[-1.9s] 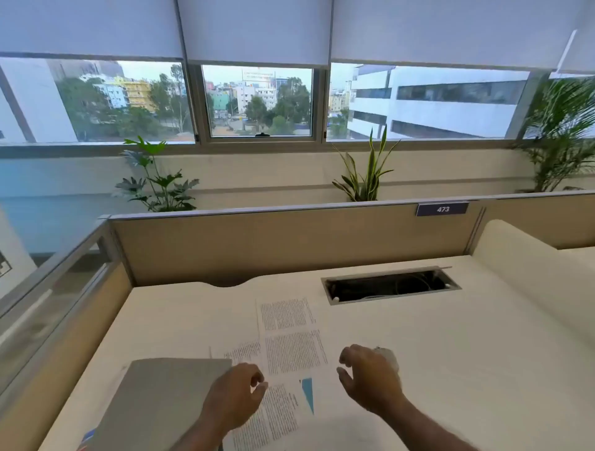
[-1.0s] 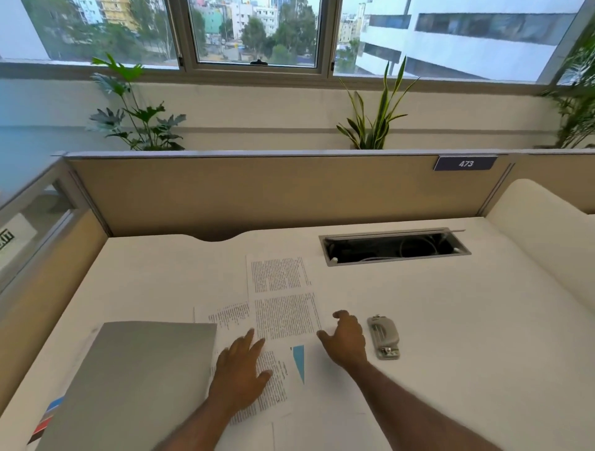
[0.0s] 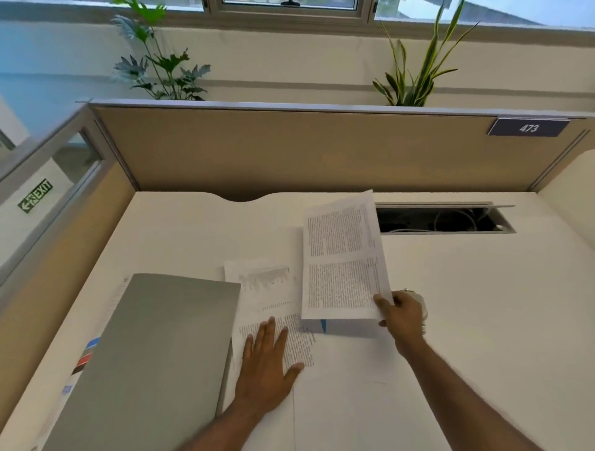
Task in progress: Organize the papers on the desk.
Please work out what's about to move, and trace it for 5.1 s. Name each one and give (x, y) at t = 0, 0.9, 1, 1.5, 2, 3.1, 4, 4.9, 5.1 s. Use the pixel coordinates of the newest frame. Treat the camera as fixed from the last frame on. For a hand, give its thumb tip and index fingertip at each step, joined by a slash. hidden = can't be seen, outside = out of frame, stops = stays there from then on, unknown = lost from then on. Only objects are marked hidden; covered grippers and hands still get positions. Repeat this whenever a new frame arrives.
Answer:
printed text sheet: (344, 260) (340, 320) (340, 322) (301, 334) (297, 331) (261, 342) (269, 341) hidden hidden
printed text sheet: (270, 312) (279, 325) (281, 326) hidden hidden hidden hidden hidden hidden
white sheet with blue stripe: (346, 349) (346, 349) (346, 349) (346, 349) (346, 349) (346, 314) (356, 315) (284, 341) (284, 344)
white paper with blue stripe: (344, 409) (344, 409) (344, 409) (344, 409) (344, 409) (344, 409) (344, 409) (344, 409) (365, 390)
left hand: (299, 361)/(282, 342) (296, 350)/(260, 317) (297, 351)/(260, 318) (295, 337)/(248, 320) (291, 336)/(262, 324) (230, 341)/(230, 327) (237, 343)/(240, 326) (243, 344)/(249, 336) (242, 346)/(248, 337)
right hand: (378, 295)/(378, 298) (384, 358)/(385, 360) (383, 359)/(384, 361) (340, 361)/(346, 364) (333, 366)/(351, 346) (368, 345)/(391, 337) (409, 340)/(404, 336) (369, 365)/(388, 355) (368, 374)/(407, 366)

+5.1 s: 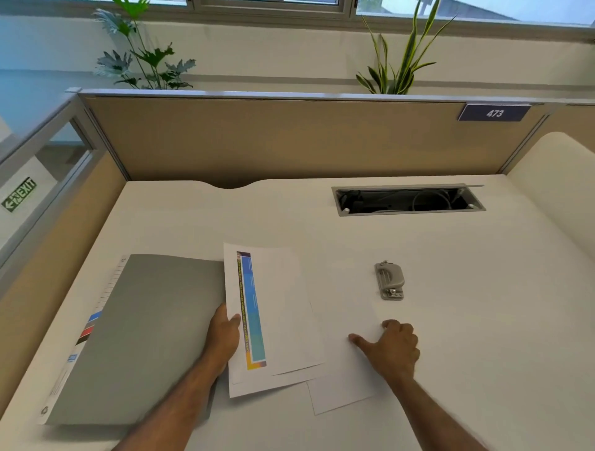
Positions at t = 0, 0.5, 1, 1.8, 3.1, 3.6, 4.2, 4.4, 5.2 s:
white sheet with blue stripe: (274, 310) (268, 310) (267, 310) (262, 361) (258, 296) hidden hidden hidden hidden
white paper with blue stripe: (346, 339) (356, 339) (377, 301) (291, 310) (302, 320) (289, 327) (292, 318) (298, 302) (318, 288)
left hand: (235, 315)/(241, 307) (230, 315)/(235, 308) (230, 315)/(236, 308) (260, 315)/(266, 325) (240, 329)/(240, 304) (258, 319)/(257, 312) (263, 313)/(261, 302) (267, 299)/(266, 288) (280, 262)/(276, 244)
right hand: (351, 335)/(386, 327) (371, 323)/(383, 309) (399, 281)/(399, 285) (265, 349)/(272, 348) (346, 301)/(355, 277) (315, 305)/(313, 291) (327, 293)/(332, 289) (334, 287)/(334, 276) (355, 262)/(360, 248)

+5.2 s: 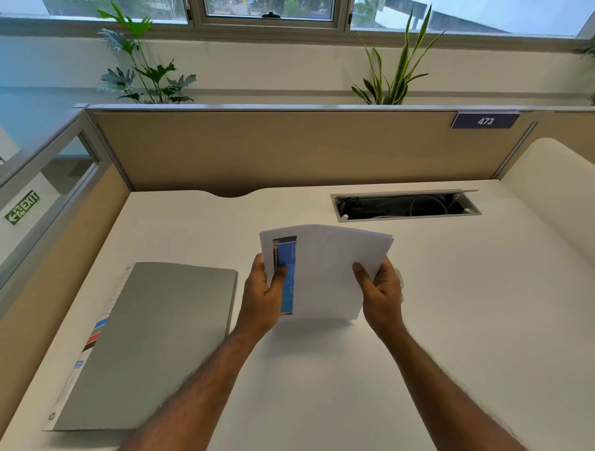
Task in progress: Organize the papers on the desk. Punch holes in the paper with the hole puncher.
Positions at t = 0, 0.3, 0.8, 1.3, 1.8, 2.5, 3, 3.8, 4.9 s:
white paper with blue stripe: (321, 274) (321, 283) (320, 273) (319, 287) (318, 311) (326, 311) (347, 314) (352, 307) (352, 309)
left hand: (283, 265)/(279, 248) (283, 273)/(284, 269) (283, 277)/(282, 266) (282, 279)/(283, 283) (281, 298)/(285, 296) (297, 304)/(297, 297) (317, 302)/(314, 291) (326, 293)/(319, 285) (327, 294)/(320, 287)
right hand: (355, 264)/(359, 252) (352, 273)/(352, 264) (358, 276)/(356, 274) (357, 288)/(353, 284) (359, 304)/(361, 286) (364, 310)/(368, 300) (384, 313)/(384, 305) (401, 299)/(402, 298) (387, 277)/(391, 281)

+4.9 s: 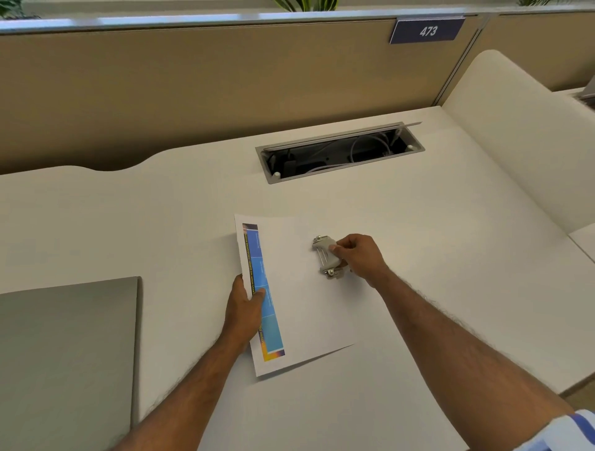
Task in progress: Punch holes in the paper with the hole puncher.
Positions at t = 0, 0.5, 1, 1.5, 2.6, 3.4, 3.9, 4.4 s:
white paper with blue stripe: (294, 293) (293, 292) (293, 292) (293, 292) (252, 288) (255, 321) (268, 295) (269, 311)
left hand: (261, 284)/(252, 274) (260, 284)/(251, 273) (261, 283)/(252, 272) (261, 284)/(253, 272) (219, 289)/(213, 275) (212, 286)/(220, 265) (231, 342)/(234, 348) (228, 341)/(229, 340)
right hand: (330, 247)/(335, 251) (331, 249)/(338, 251) (332, 250)/(342, 253) (330, 253)/(348, 254) (327, 250)/(348, 259) (299, 250)/(299, 250) (318, 322)/(317, 316) (324, 333)/(332, 328)

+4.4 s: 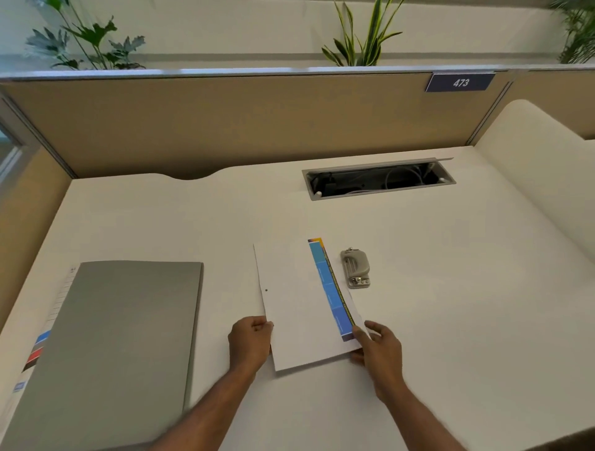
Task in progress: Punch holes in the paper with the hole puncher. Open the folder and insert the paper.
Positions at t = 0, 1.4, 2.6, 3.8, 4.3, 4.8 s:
gray ring binder: (110, 349) (142, 340) (206, 317) (145, 331) (125, 336) (125, 336)
left hand: (270, 323)/(270, 323) (93, 333)/(43, 320) (196, 429)/(171, 355) outside/(19, 429) (212, 375)/(203, 366) (281, 365)/(275, 326)
right hand: (354, 328)/(361, 326) (177, 347)/(195, 329) (229, 335)/(251, 304) (227, 366)/(236, 329) (293, 311)/(306, 297) (336, 304)/(360, 294)

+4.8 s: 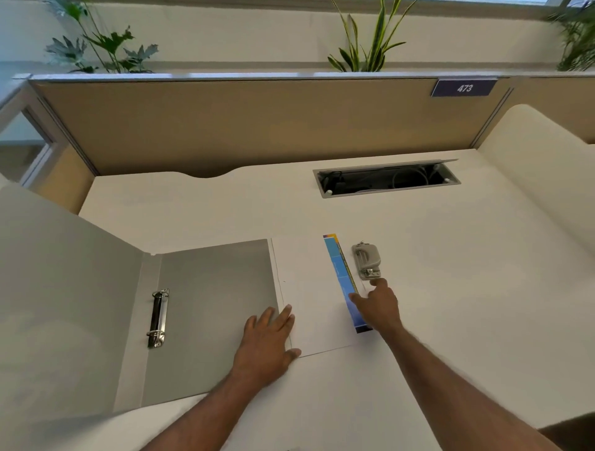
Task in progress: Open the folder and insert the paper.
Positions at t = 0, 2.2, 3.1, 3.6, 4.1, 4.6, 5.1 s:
gray ring binder: (153, 325) (153, 325) (153, 325) (148, 318) (136, 320) (128, 325) (128, 325)
white paper with blue stripe: (316, 293) (182, 302) (237, 303) stops
left hand: (300, 347)/(292, 314) (150, 337)/(152, 343) (154, 323)/(153, 338) (153, 321)/(155, 338) (146, 325)/(149, 338) (133, 325)/(129, 321) (213, 334)/(199, 315)
right hand: (349, 294)/(372, 285) (222, 302)/(217, 301) (161, 332)/(165, 322) (154, 333)/(162, 337) (166, 330)/(172, 333) (183, 308)/(195, 298) (274, 300)/(294, 294)

